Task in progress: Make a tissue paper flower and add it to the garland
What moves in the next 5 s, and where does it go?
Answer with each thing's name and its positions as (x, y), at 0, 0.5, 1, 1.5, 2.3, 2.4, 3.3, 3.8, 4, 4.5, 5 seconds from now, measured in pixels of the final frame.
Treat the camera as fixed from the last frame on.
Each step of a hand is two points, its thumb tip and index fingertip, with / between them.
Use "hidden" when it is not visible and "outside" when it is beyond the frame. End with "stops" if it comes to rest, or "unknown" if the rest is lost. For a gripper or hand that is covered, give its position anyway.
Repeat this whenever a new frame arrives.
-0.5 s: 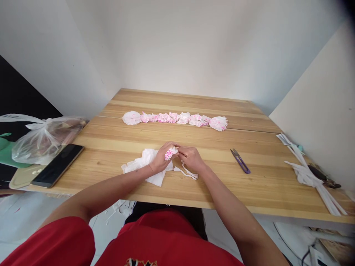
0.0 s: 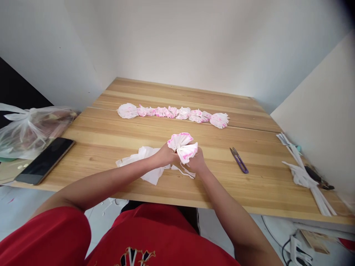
pink-edged white tissue paper flower: (183, 147) (177, 144) (172, 144) (170, 144) (173, 144) (173, 144) (175, 144) (175, 140) (176, 147) (172, 147) (169, 144)
left hand: (192, 155)/(190, 150) (190, 152)/(185, 152) (185, 146)/(180, 148) (180, 144)/(184, 149) (182, 154)/(178, 159) (180, 152)/(176, 160) (178, 155)/(178, 149) (173, 149)/(174, 153) (175, 151)/(175, 151) (172, 146)/(168, 152) (169, 144)/(169, 146)
right hand: (177, 153)/(178, 156) (177, 154)/(178, 163) (173, 153)/(173, 162) (170, 153)/(173, 161) (172, 153)/(177, 164) (172, 152)/(177, 164) (172, 151)/(177, 161) (174, 149)/(175, 155) (174, 156)/(176, 162) (176, 152)/(173, 140) (170, 153)/(173, 147)

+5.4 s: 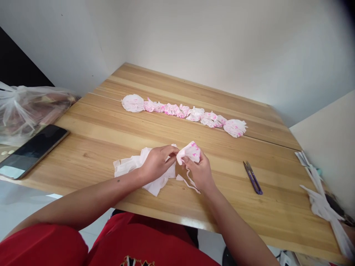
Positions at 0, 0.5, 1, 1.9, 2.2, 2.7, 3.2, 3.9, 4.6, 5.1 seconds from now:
pink-edged white tissue paper flower: (188, 153) (182, 150) (172, 137) (169, 144) (170, 150) (172, 149) (171, 153) (177, 143) (186, 150) (188, 150)
left hand: (175, 157)/(179, 156) (183, 161)/(180, 165) (178, 147)/(182, 149) (180, 151)/(177, 152) (181, 156)/(181, 157) (181, 157)/(176, 156) (181, 155)/(178, 158) (180, 151)/(178, 155) (183, 156)/(178, 159) (183, 155)/(177, 160)
right hand: (181, 156)/(184, 154) (191, 152)/(188, 144) (185, 155)/(181, 143) (188, 157)/(186, 167) (192, 156)/(185, 156) (184, 155)/(179, 155) (182, 157)/(181, 167) (186, 153)/(181, 152) (177, 161)/(179, 158) (179, 157)/(181, 159)

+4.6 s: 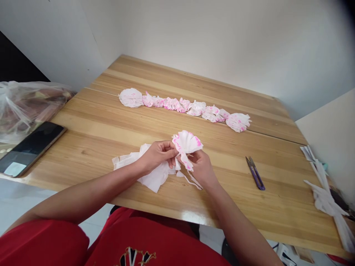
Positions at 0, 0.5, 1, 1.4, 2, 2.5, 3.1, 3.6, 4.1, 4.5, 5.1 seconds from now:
pink-edged white tissue paper flower: (186, 146) (189, 146) (186, 147) (183, 142) (179, 148) (176, 147) (175, 145) (172, 140) stops
left hand: (183, 153)/(178, 156) (183, 151)/(177, 156) (183, 156)/(181, 154) (181, 150)/(178, 152) (184, 156)/(178, 154) (184, 157)/(177, 159) (182, 151)/(176, 148) (179, 149)/(174, 146) (175, 147)/(172, 145) (173, 148)/(170, 146) (178, 148)/(174, 148)

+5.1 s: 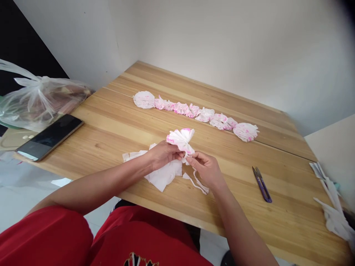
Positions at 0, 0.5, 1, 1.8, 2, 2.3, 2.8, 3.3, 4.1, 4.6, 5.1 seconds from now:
pink-edged white tissue paper flower: (181, 140) (182, 141) (179, 140) (190, 142) (188, 141) (190, 143) (185, 148) (184, 148) (192, 144) (191, 147) (192, 156)
left hand: (188, 150)/(184, 149) (191, 150)/(188, 152) (188, 150)/(182, 149) (194, 155)/(188, 157) (193, 151)/(188, 156) (192, 155)/(188, 158) (185, 156)/(179, 162) (185, 157)/(179, 162) (188, 151)/(184, 153) (192, 152)/(188, 151) (188, 160)/(188, 165)
right hand: (187, 158)/(186, 161) (185, 158)/(188, 163) (190, 155)/(185, 157) (194, 152)/(191, 154) (198, 150)/(192, 153) (192, 152)/(189, 154) (190, 155)/(187, 155) (190, 155)/(188, 156) (202, 149)/(203, 153) (203, 149)/(195, 147) (198, 152)/(196, 154)

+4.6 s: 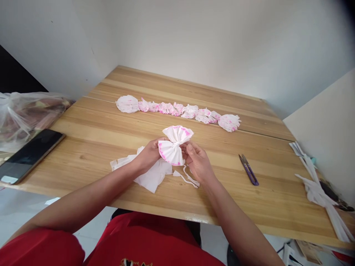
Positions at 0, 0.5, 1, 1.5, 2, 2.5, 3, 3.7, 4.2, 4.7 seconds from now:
pink-edged white tissue paper flower: (175, 145) (178, 153) (180, 150) (181, 153) (176, 159) (179, 164) (176, 155) (177, 157) (182, 150) (179, 147)
left hand: (176, 150)/(174, 149) (175, 157)/(176, 163) (171, 154)/(177, 156) (179, 154)/(173, 163) (177, 162)/(175, 161) (174, 155)/(178, 154) (172, 150)/(172, 154) (173, 153)/(170, 158) (181, 157)/(174, 164) (177, 149)/(174, 159)
right hand: (187, 145)/(180, 143) (182, 149)/(182, 151) (188, 148)/(185, 150) (184, 149)/(181, 148) (180, 152)/(180, 152) (183, 157)/(179, 153) (182, 153)/(180, 154) (179, 153)/(180, 158) (181, 149)/(180, 154) (182, 155)/(177, 158)

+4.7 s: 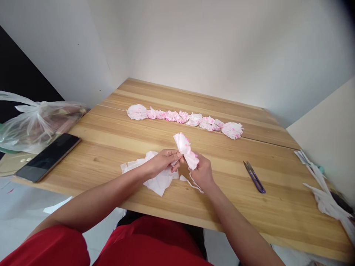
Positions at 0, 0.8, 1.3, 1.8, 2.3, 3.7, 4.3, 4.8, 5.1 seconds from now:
pink-edged white tissue paper flower: (186, 151) (180, 151) (180, 146) (190, 151) (194, 148) (188, 149) (189, 155) (190, 159) (189, 159)
left hand: (185, 153)/(182, 163) (179, 162)/(177, 169) (185, 155)/(179, 164) (191, 162)/(186, 173) (189, 160)/(187, 170) (188, 161)/(181, 166) (180, 159)/(176, 164) (179, 158)/(174, 164) (179, 158)/(172, 164)
right hand: (188, 159)/(184, 163) (185, 161)/(180, 150) (184, 161)/(179, 153) (186, 160)/(186, 169) (191, 153)/(183, 158) (184, 156)/(180, 161) (185, 160)/(184, 160) (191, 160)/(194, 169) (190, 159)/(194, 169)

